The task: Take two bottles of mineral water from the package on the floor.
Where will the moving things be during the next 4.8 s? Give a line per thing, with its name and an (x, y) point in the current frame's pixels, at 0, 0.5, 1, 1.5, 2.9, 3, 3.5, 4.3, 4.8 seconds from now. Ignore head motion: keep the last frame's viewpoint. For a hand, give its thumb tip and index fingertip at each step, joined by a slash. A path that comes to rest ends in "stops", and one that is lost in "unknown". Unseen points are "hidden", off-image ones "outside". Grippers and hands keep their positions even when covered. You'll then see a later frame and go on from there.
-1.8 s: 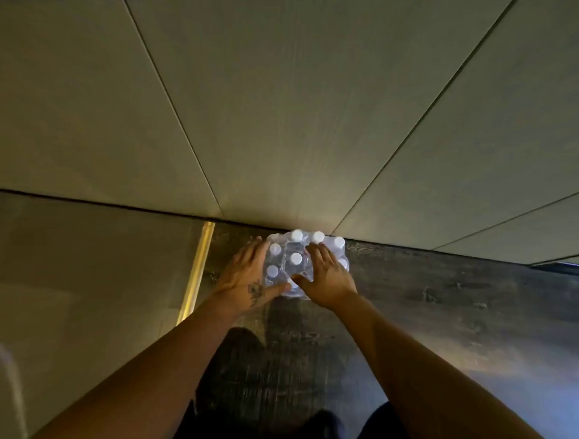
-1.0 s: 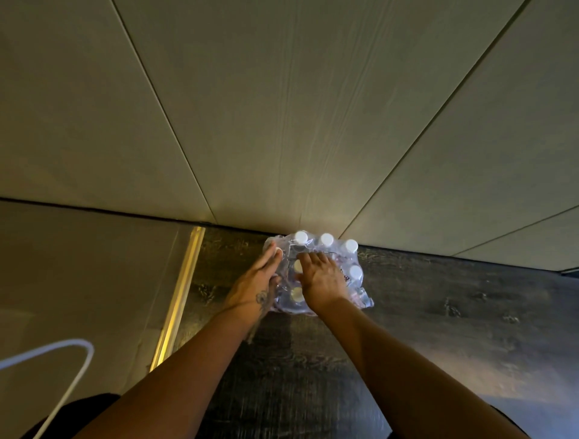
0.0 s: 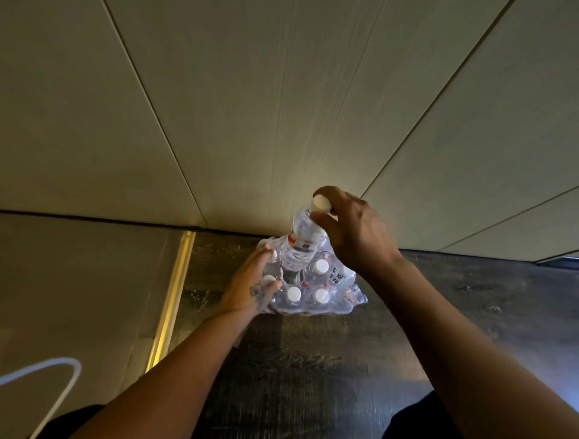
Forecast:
clear water bottle with white cap and red-white label: (303, 238) (299, 229) (284, 224) (280, 220) (277, 218) (278, 219) (279, 219) (274, 214) (268, 210)
clear water bottle with white cap and red-white label: (318, 272) (318, 272) (318, 272) (315, 273) (337, 213) (337, 212) (339, 214) (340, 224) (336, 225)
left hand: (283, 281)/(273, 248) (320, 274)/(299, 238) (302, 266)/(283, 236) (299, 263)/(282, 234) (292, 262)/(277, 230) (292, 262)/(278, 230) (292, 262)/(278, 231) (298, 265)/(275, 227) (302, 255)/(281, 229)
right hand: (316, 211)/(318, 199) (311, 191)/(313, 178) (307, 245)/(314, 239) (315, 272)/(317, 255) (350, 188)/(356, 174) (345, 191)/(354, 177) (324, 237)/(335, 211) (312, 265)/(322, 241) (319, 265)/(323, 243)

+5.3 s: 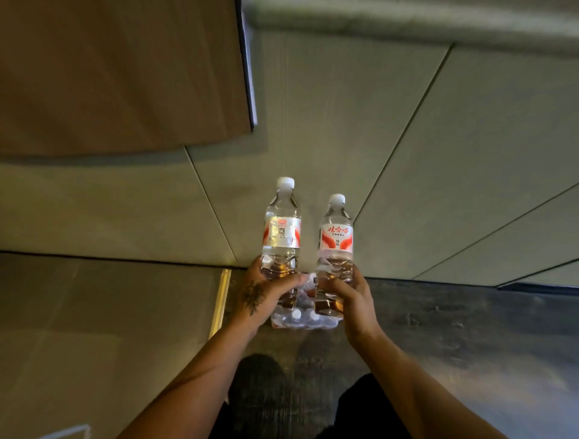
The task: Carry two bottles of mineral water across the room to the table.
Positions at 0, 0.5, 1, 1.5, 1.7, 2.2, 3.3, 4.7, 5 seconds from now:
clear water bottle with white cap and red-white label: (335, 253) (548, 32) hidden hidden hidden hidden hidden hidden hidden
right hand: (321, 283)/(329, 264) (566, 126)/(489, 106) unknown

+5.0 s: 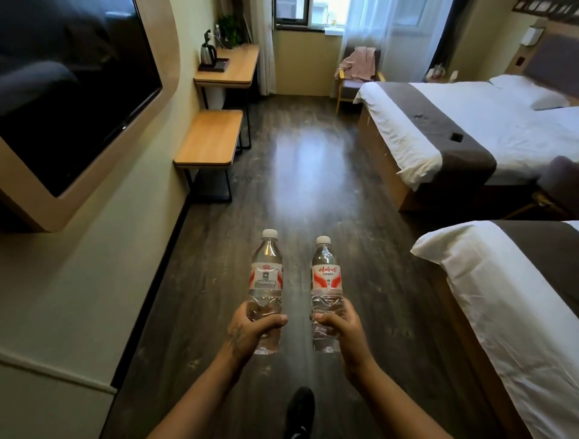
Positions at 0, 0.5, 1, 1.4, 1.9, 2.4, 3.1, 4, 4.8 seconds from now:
clear water bottle with white cap and red-white label: (266, 289) (277, 184) (271, 126) (269, 99) (280, 82) (284, 70) (287, 54) (279, 38) (278, 31)
clear water bottle with white cap and red-white label: (327, 292) (320, 192) (302, 138) (297, 110) (302, 90) (304, 77) (303, 56) (292, 42) (291, 36)
left hand: (289, 318)/(274, 303) (293, 195)/(282, 198) (281, 132)/(277, 137) (277, 104)/(273, 110) (288, 85)/(284, 91) (290, 72)/(287, 79) (292, 54)/(288, 62) (283, 37)/(280, 45) (282, 31)/(279, 38)
right hand: (316, 318)/(321, 299) (312, 203)/(316, 200) (296, 142)/(301, 146) (291, 114)/(295, 118) (299, 94)/(301, 95) (301, 80)/(303, 82) (300, 56)/(302, 62) (290, 43)/(292, 47) (288, 35)/(290, 40)

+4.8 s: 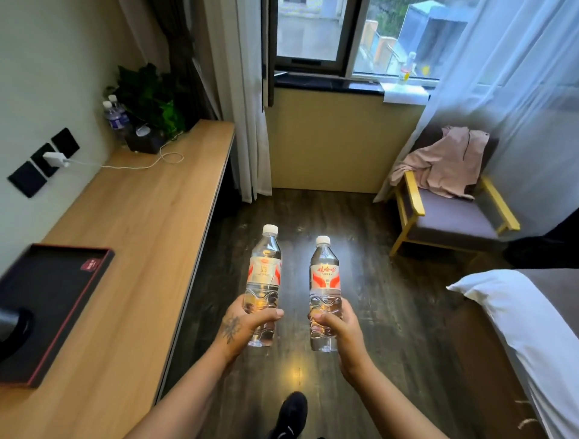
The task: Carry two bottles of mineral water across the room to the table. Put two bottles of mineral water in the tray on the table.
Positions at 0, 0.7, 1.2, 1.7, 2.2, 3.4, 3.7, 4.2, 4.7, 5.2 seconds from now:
clear water bottle with white cap and red-white label: (263, 283) (277, 176) (277, 144) (261, 137) (187, 167) (60, 220) (50, 212) outside (1, 261) (13, 269)
clear water bottle with white cap and red-white label: (325, 291) (320, 189) (317, 150) (301, 135) (224, 146) (93, 194) (80, 191) (30, 209) (19, 238) (26, 242)
left hand: (282, 315)/(270, 299) (291, 187)/(282, 192) (286, 151)/(280, 158) (275, 145)/(268, 150) (213, 167)/(200, 179) (93, 208)/(82, 227) (83, 199)/(70, 220) (33, 210)/(4, 222) (34, 254)/outside (38, 261)/(5, 273)
right hand: (315, 318)/(319, 298) (312, 199)/(317, 198) (307, 156)/(314, 160) (298, 140)/(299, 145) (231, 152)/(225, 156) (111, 202)/(101, 204) (101, 195)/(89, 201) (54, 221)/(26, 212) (37, 247)/(8, 236) (44, 253)/(13, 242)

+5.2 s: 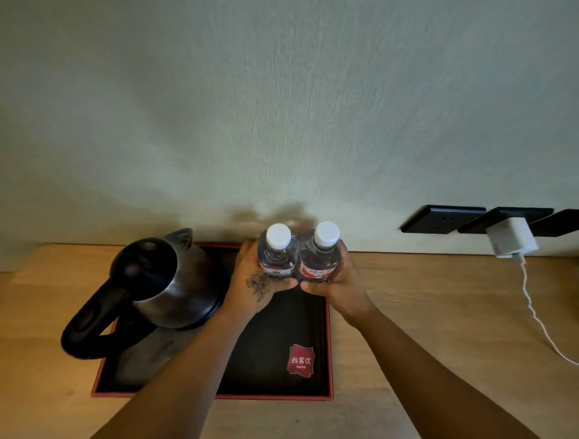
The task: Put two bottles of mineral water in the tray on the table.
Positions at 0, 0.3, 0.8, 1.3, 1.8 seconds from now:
left hand: (294, 284)/(274, 247) (295, 284)/(273, 242) (282, 263)/(287, 213) (279, 246)/(290, 219) (296, 248)/(282, 223)
right hand: (305, 289)/(316, 243) (306, 287)/(315, 243) (320, 288)/(333, 238) (320, 255)/(328, 227) (319, 248)/(330, 223)

